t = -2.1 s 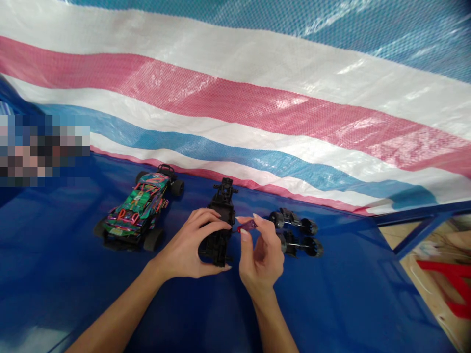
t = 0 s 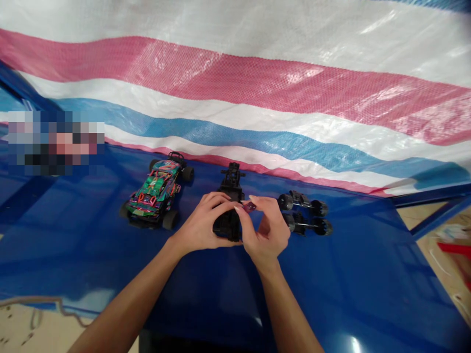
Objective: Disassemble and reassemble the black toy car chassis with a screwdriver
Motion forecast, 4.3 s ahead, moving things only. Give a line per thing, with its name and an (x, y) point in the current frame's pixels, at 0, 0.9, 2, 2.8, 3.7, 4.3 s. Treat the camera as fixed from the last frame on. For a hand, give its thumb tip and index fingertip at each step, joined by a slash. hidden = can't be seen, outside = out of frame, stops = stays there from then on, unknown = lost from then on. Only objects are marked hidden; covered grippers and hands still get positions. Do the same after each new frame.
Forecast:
right hand: (240, 207)/(249, 198) (245, 215)/(254, 203) (251, 211)/(261, 198) (246, 211)/(253, 199) (245, 211)/(252, 197) (246, 211)/(257, 191)

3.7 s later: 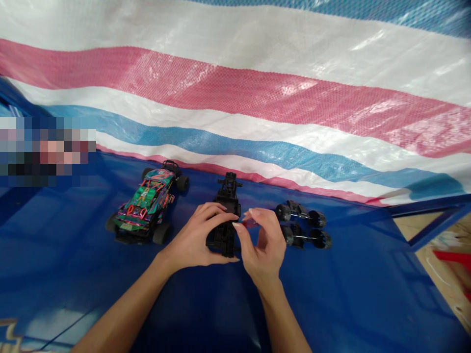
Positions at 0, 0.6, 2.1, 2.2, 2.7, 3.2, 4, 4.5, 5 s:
purple-handled screwdriver: (248, 224) (251, 216) (243, 222) (245, 220) (258, 215) (284, 216) (271, 214) (269, 214) (260, 218)
left hand: (235, 258)/(239, 219) (235, 258)/(240, 218) (234, 257)/(240, 219) (234, 256)/(239, 218) (237, 260)/(240, 220) (240, 276)/(240, 207) (212, 212)/(217, 215) (210, 216)/(217, 212) (215, 225)/(223, 210)
right hand: (241, 224)/(249, 210) (242, 224)/(253, 203) (235, 225)/(242, 211) (238, 224)/(247, 207) (247, 224)/(266, 199) (274, 218)/(308, 200) (262, 215)/(289, 204) (260, 215)/(287, 203) (249, 224)/(276, 204)

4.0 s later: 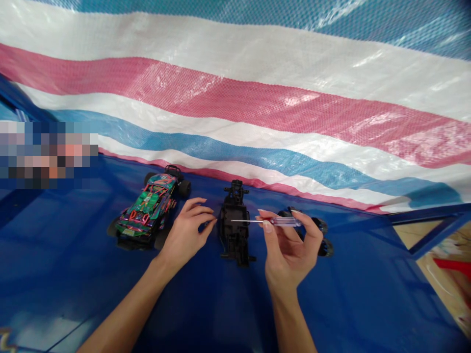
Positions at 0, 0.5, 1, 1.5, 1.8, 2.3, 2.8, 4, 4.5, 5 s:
purple-handled screwdriver: (274, 222) (273, 222) (264, 226) (244, 228) (241, 232) (240, 227) (242, 225) (234, 236) stops
left hand: (214, 218)/(219, 221) (211, 222)/(218, 218) (217, 232)/(225, 217) (238, 264)/(240, 225) (236, 260)/(239, 226) (236, 260)/(238, 221) (237, 261)/(238, 222) (232, 264)/(242, 228) stops
right hand: (265, 223)/(293, 212) (263, 223)/(290, 211) (251, 231)/(280, 212) (240, 234)/(245, 221) (233, 231)/(241, 222) (235, 234)/(238, 217) (238, 231)/(243, 212) (230, 233)/(231, 222) (231, 235)/(233, 221) (230, 237)/(234, 223)

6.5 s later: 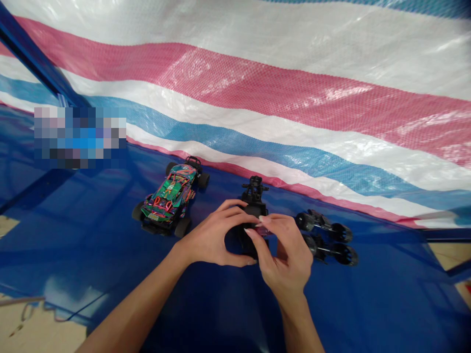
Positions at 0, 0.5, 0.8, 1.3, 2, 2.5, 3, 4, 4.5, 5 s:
purple-handled screwdriver: (261, 230) (263, 226) (260, 232) (265, 233) (265, 222) (271, 223) (266, 229) (272, 224) (278, 226) (301, 228)
left hand: (252, 262)/(262, 228) (253, 262)/(264, 226) (251, 262)/(264, 228) (253, 263)/(263, 227) (251, 260)/(263, 224) (251, 256)/(264, 221) (250, 255)/(261, 223) (252, 258)/(264, 223) (253, 259)/(264, 223) (251, 231)/(257, 218)
right hand: (254, 230)/(260, 216) (257, 230)/(264, 211) (252, 230)/(258, 219) (253, 229)/(259, 220) (258, 229)/(270, 206) (263, 228)/(270, 209) (256, 230)/(261, 213) (260, 231)/(272, 209) (268, 233)/(285, 210) (289, 228)/(325, 217)

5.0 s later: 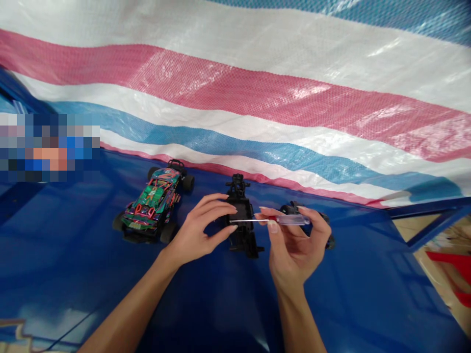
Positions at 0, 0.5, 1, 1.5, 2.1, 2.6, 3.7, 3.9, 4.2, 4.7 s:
purple-handled screwdriver: (278, 221) (277, 216) (276, 215) (275, 215) (276, 202) (265, 218) hidden hidden hidden (253, 256)
black toy car chassis: (239, 216) (239, 216) (239, 216) (239, 216) (239, 216) (242, 216) (233, 227) (234, 224) (234, 228) (218, 201)
black and blue toy car cab shell: hidden hidden hidden hidden hidden hidden (252, 237) (253, 234) (251, 235) (256, 224)
left hand: (235, 228)/(240, 215) (220, 215)/(222, 219) (217, 219)/(224, 214) (214, 218)/(220, 219) (217, 218)/(230, 206) (227, 231)/(238, 213) (244, 247)/(232, 232) (242, 240)/(239, 224) (240, 245)/(240, 228) (229, 211)/(222, 202)
right hand: (268, 222)/(297, 209) (269, 218)/(297, 206) (268, 217)/(293, 204) (268, 216)/(291, 204) (275, 207)/(271, 200) (244, 214)/(251, 207) (254, 204)/(245, 200) (254, 204)/(240, 208) (254, 205)/(241, 206) (268, 202)/(252, 202)

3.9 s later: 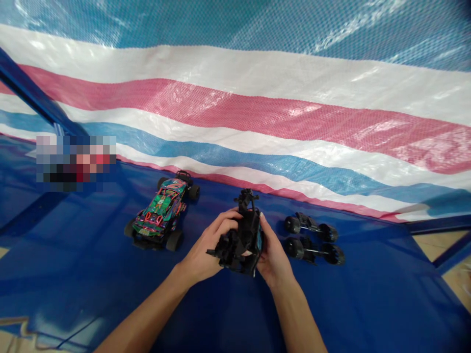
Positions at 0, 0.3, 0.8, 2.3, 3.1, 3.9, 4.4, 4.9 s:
purple-handled screwdriver: hidden hidden (256, 268) (264, 264) (263, 266) (276, 235) (269, 244) (254, 250)
black toy car chassis: (237, 234) (237, 238) (221, 211) (238, 198) (236, 194) stops
black and blue toy car cab shell: (255, 245) (255, 246) (259, 235) (279, 236) (274, 236) (248, 232) (233, 214) (235, 214)
left hand: (244, 250)/(242, 234) (242, 255)/(242, 238) (231, 220)/(225, 212) (227, 197)/(231, 198) (217, 211)/(225, 207) (251, 245)/(238, 208) (241, 237)/(217, 197) (240, 238)/(224, 201)
right hand: (257, 214)/(244, 218) (256, 216)/(245, 217) (270, 212)/(255, 213) (290, 214)/(272, 210) (285, 213)/(269, 210) (255, 228)/(267, 221) (246, 235)/(248, 227) (240, 248)/(233, 223)

